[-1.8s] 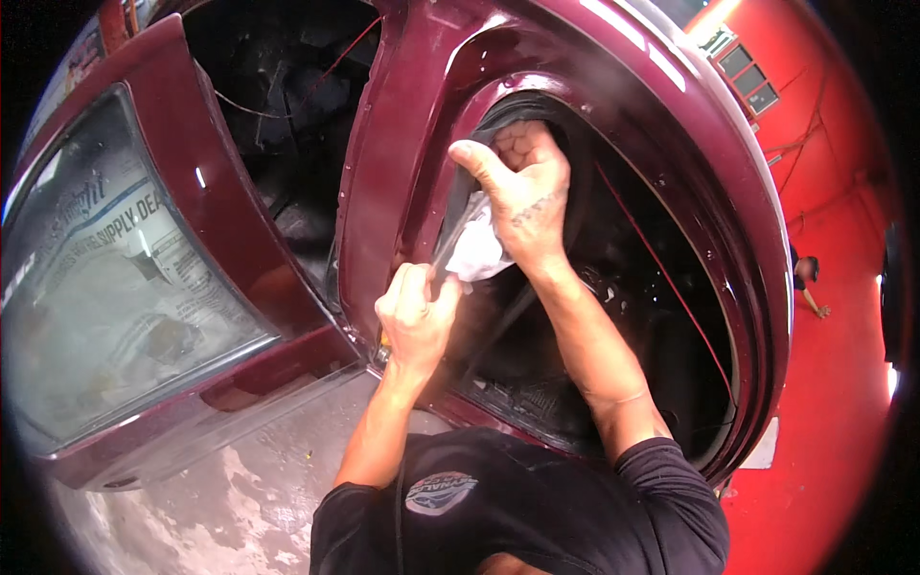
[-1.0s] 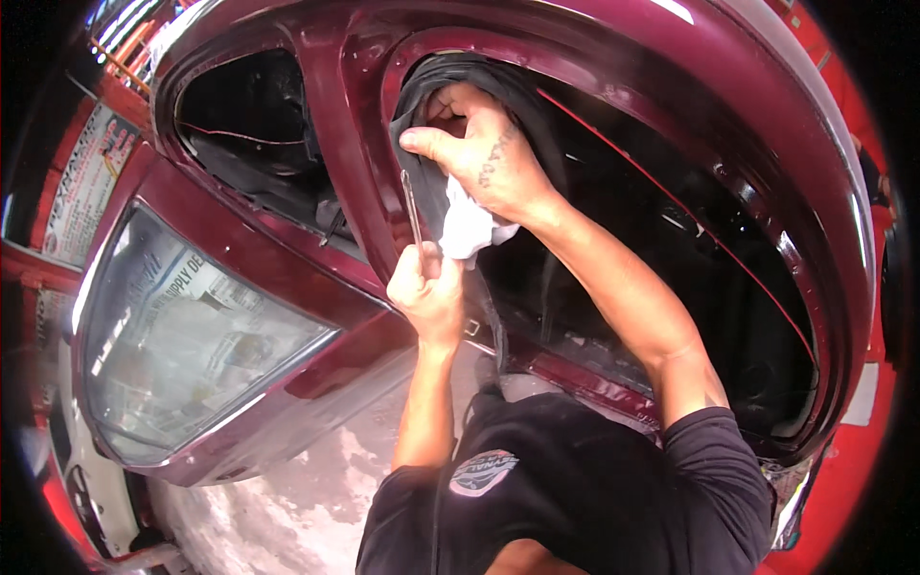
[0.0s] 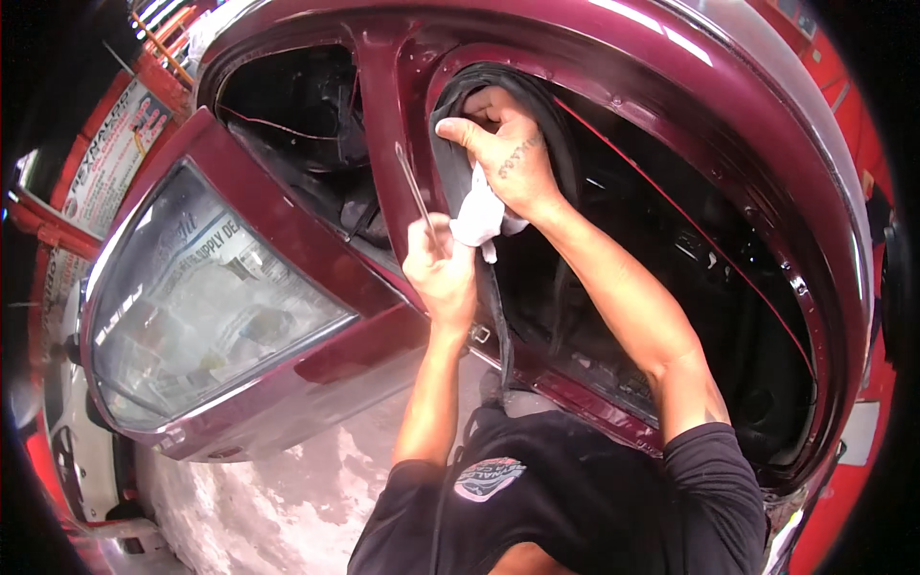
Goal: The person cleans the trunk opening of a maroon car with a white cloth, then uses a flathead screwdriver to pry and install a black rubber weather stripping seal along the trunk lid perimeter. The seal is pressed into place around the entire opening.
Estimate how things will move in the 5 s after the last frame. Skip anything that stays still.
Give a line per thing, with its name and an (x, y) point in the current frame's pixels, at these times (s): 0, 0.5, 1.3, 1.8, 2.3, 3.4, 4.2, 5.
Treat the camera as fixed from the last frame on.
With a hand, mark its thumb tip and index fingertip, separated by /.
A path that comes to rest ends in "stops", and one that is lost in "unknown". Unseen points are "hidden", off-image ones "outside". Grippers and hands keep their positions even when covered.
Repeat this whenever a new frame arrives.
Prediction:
white cloth: (480, 214) (551, 273) (551, 291) (565, 290) (465, 210) (503, 294) (507, 283) (501, 265)
flathead screwdriver with orange handle: (428, 224) (409, 162) (400, 95) (421, 85) (393, 81) (465, 272) (501, 311) (469, 310)
black rubber weather seal: (503, 75) (507, 84) (484, 84) (490, 88) (491, 80) (521, 46) (546, 35) (540, 45)
left hand: (467, 223)/(456, 219) (450, 161)/(438, 182) (450, 88)/(413, 109) (444, 83)/(417, 103) (439, 92)/(413, 109) (465, 274)/(468, 270) (510, 314)/(492, 307) (493, 301)/(487, 296)
right hand: (440, 129)/(456, 125) (539, 193)/(555, 156) (527, 169)/(529, 100) (532, 166)/(532, 98) (462, 80)/(449, 94) (470, 229)/(483, 163) (500, 204)/(508, 179) (471, 194)/(492, 201)

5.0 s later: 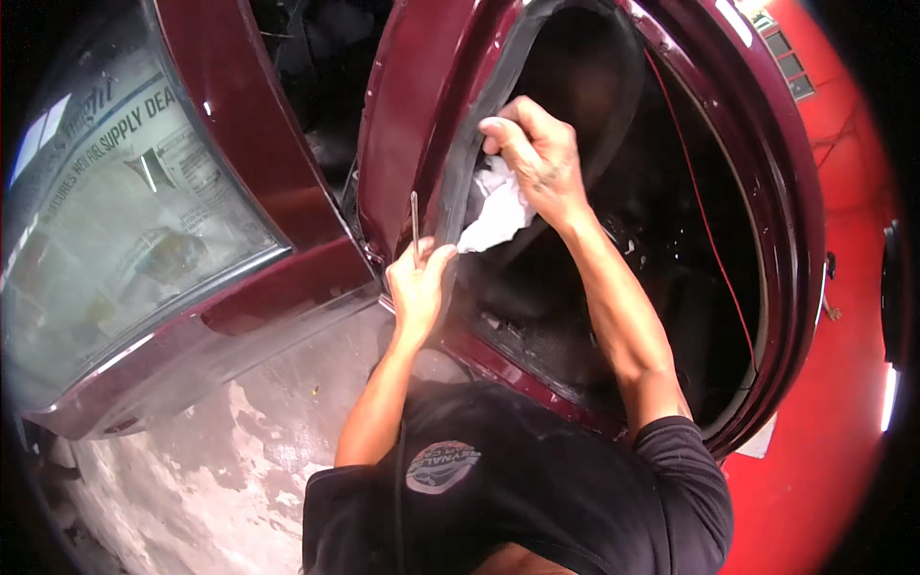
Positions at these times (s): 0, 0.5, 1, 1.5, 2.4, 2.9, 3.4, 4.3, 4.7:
white cloth: (496, 210) (512, 188) (494, 156) (499, 261) (499, 363) (505, 358) (504, 253) (532, 260) (532, 260)
flathead screwdriver with orange handle: (417, 256) (418, 256) (416, 221) (412, 250) (405, 303) (530, 306) (534, 232) (497, 250) (497, 250)
black rubber weather seal: (604, 14) (595, 15) (579, 20) (579, 41) (549, 149) (550, 119) (550, 119) (628, 120) (602, 134)
left hand: (449, 249)/(438, 242) (452, 251)/(441, 247) (450, 207)/(444, 208) (437, 215)/(437, 220) (460, 285)/(471, 279) (529, 340)/(523, 310) (419, 365)/(415, 357) (605, 29)/(616, 47) outside/(618, 29)
right hand: (485, 123)/(503, 139) (498, 71)/(510, 107) (492, 55)/(535, 34) (444, 160)/(487, 109) (476, 313)/(469, 287) (521, 309)/(516, 308) (532, 232)/(538, 227) (596, 273)/(627, 244) (590, 246)/(616, 217)

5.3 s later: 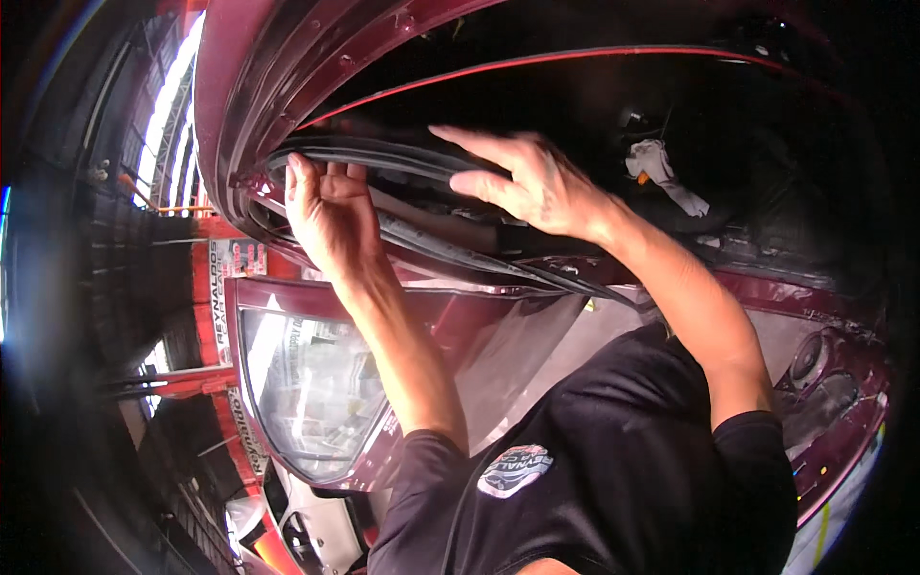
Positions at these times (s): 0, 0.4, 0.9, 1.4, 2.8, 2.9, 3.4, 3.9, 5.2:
black rubber weather seal: (402, 157) (412, 95) (466, 110) (487, 60) (426, 39) (430, 37) (552, 12) (569, 15) (731, 23)
left hand: (285, 158)/(297, 131) (285, 148)/(292, 118) (284, 140)/(302, 104) (284, 141)/(302, 91) (303, 140)/(362, 107) (288, 143)/(343, 111) (315, 112)/(383, 86) (332, 92)/(405, 73) (656, 1)/(694, 60)
right hand: (465, 189)/(448, 137) (490, 115)/(469, 56) (611, 178)/(613, 133) (760, 95)/(761, 56) (792, 92)/(784, 42) (791, 90)/(784, 38) (786, 109)/(777, 57) unknown

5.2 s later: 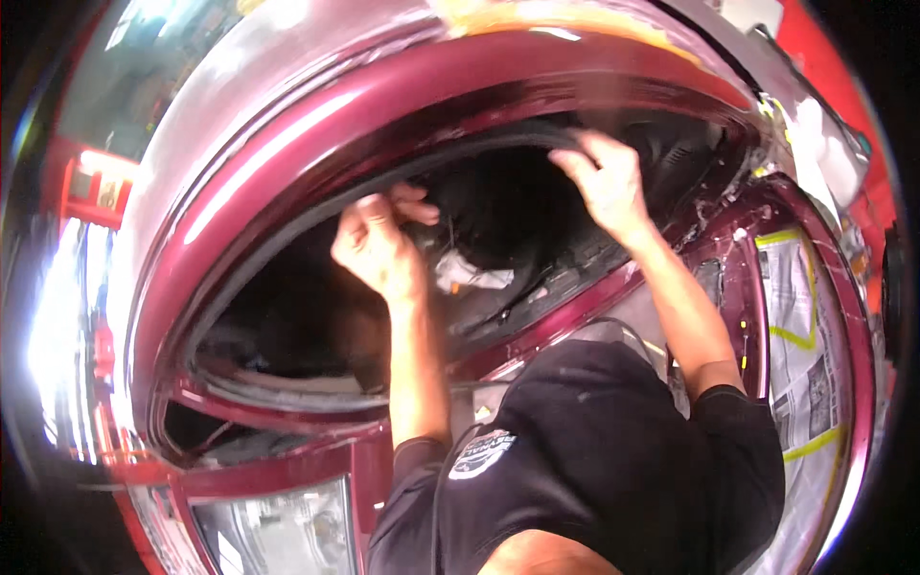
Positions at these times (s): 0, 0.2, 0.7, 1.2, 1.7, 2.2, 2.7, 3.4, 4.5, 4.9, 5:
black rubber weather seal: (388, 175) (430, 160) (447, 180) (451, 199) (439, 169) (437, 161) (416, 128) (526, 107) (486, 120) (447, 141) (440, 142)
thin black wire: hidden (577, 130) (577, 130) (612, 176) (611, 128) (594, 121) (551, 128) (599, 108) (696, 133) (649, 132) hidden
left hand: (337, 207)/(377, 213) (347, 196)/(396, 197) (387, 166)/(399, 137) (410, 175)/(398, 159) (417, 166)/(428, 166) (425, 157)/(443, 161) (506, 177)/(500, 149) (539, 170)/(532, 136) (535, 151)/(540, 138) (493, 139)/(509, 135) (482, 141)/(506, 146)
right hand: (557, 155)/(561, 136) (543, 179)/(548, 156) (575, 294)/(569, 273) (603, 227)/(603, 200) (620, 150)/(617, 136) (588, 132)/(584, 119) (580, 136)/(576, 117) (620, 108)/(623, 100) (706, 118)/(714, 118) (654, 134)/(661, 126) (609, 169)/(614, 139)

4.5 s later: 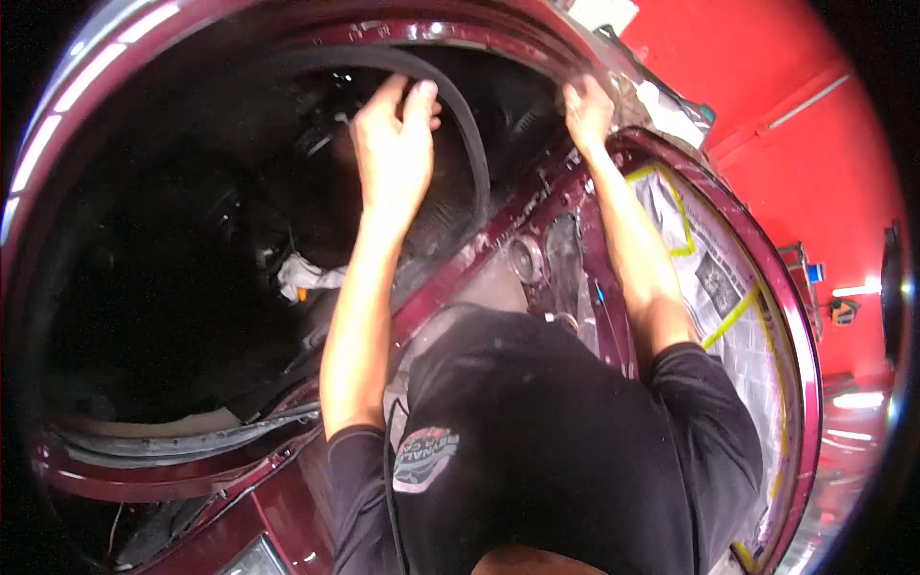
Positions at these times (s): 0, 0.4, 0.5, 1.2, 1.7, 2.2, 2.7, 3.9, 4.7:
black rubber weather seal: (381, 57) (344, 70) (337, 70) (338, 83) (258, 112) (250, 111) (368, 71) (424, 63) (430, 64)
thin black wire: (563, 89) (527, 82) hidden hidden hidden hidden hidden (432, 80) (436, 81)
left hand: (430, 85)/(429, 80) (401, 62)/(403, 72) (390, 62)/(398, 82) (379, 63)/(396, 90) (317, 70)/(344, 92) (217, 128)/(250, 128) (402, 60)/(403, 83) (437, 67)/(437, 73) (448, 71)/(441, 77)
right hand: (566, 84)/(572, 84) (523, 91)/(528, 87) (483, 119)/(485, 96) (471, 107)/(471, 88) (470, 117)/(467, 95) (478, 110)/(470, 95) (481, 112)/(477, 84) (493, 91)/(479, 84) (489, 89)/(474, 76)

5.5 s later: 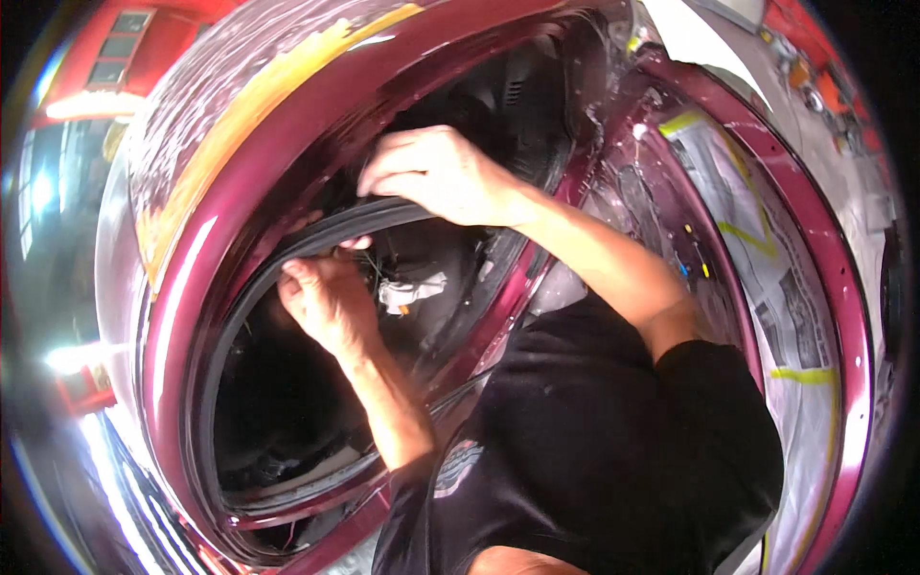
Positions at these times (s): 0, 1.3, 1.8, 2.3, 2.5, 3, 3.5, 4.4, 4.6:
black rubber weather seal: (309, 239) (309, 239) (303, 233) (276, 248) (265, 248) (249, 217) (331, 200) (303, 207) (300, 207)
thin black wire: (359, 190) (441, 171) (436, 111) (428, 105) (387, 131) (446, 53) (537, 32) (427, 145) hidden
left hand: (288, 272)/(301, 217) (285, 262)/(306, 216) (294, 247)/(308, 203) (316, 235)/(320, 201) (336, 241)/(330, 210) (351, 242)/(348, 201) (356, 244)/(349, 194) (402, 251)/(392, 224) (412, 274)/(391, 245)
right hand: (383, 188)/(372, 188) (496, 169)/(495, 166) (489, 92)/(493, 91) (486, 98)/(483, 88) (433, 140)/(426, 117) (474, 69)/(478, 57) (545, 35)/(552, 27) (480, 220)/(465, 210) (552, 132)/(542, 131)

